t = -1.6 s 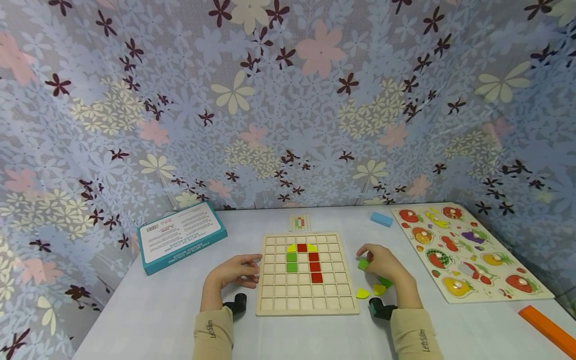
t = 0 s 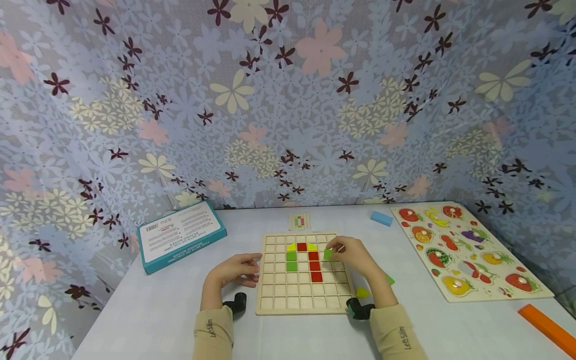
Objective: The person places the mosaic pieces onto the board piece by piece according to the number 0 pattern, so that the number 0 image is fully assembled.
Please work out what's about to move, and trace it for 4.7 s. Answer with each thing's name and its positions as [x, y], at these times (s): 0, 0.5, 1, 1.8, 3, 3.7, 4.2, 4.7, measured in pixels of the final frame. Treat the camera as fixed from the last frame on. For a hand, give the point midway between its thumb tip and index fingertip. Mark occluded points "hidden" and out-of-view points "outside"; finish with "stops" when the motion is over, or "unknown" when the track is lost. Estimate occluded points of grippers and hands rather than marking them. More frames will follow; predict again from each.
green square mosaic tile: [328, 255] [309, 259] [294, 271] [292, 277] stops
right hand: [334, 251] [315, 256] [302, 264] [299, 272] [308, 267] [343, 273] [359, 288] [363, 285]

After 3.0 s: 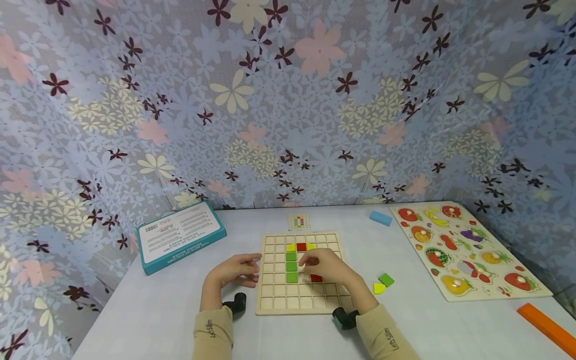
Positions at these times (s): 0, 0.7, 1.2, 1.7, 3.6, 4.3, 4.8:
yellow quarter-circle mosaic tile: [362, 292] [362, 292] [362, 292] [363, 288] [327, 275] [316, 286] [317, 289]
right hand: [308, 267] [342, 273] [359, 288] [362, 285] [332, 272] [324, 282] [324, 283]

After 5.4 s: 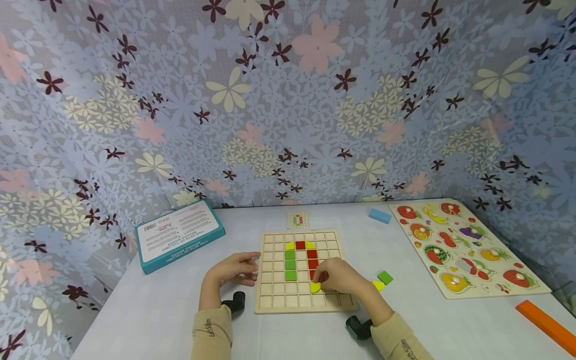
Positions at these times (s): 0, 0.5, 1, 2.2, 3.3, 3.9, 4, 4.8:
green square mosaic tile: [384, 277] [384, 277] [384, 277] [384, 277] [384, 277] [384, 276] [383, 275] [362, 264]
right hand: [324, 284] [323, 284] [321, 286] [340, 277] [386, 277] [387, 277] [386, 276] [365, 264]

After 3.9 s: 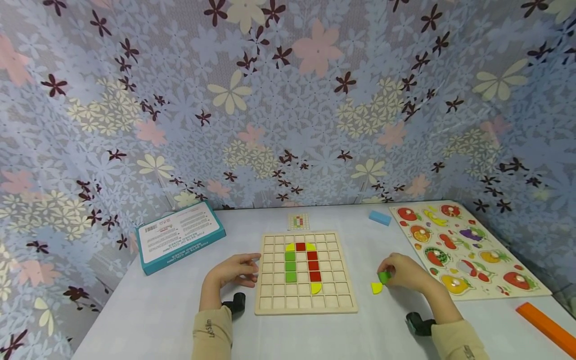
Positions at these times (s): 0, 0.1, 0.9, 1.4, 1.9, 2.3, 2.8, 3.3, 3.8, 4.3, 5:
green square mosaic tile: [384, 277] [383, 276] [362, 266] [338, 268] [321, 270] [310, 275] [303, 281] [303, 288] stops
right hand: [387, 279] [387, 278] [365, 265] [341, 264] [324, 265] [314, 270] [309, 277] [310, 283] [310, 281] [309, 288] [327, 279]

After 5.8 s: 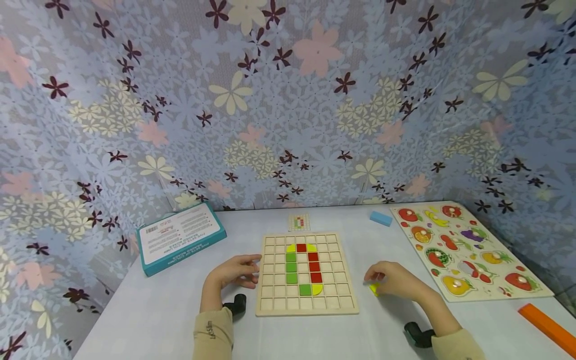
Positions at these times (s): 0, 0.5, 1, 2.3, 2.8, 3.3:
yellow quarter-circle mosaic tile: [374, 289] [376, 289] [371, 287] [327, 274] [308, 275] [295, 282]
right hand: [375, 286] [379, 291] [376, 286] [334, 273] [314, 274] [301, 280]

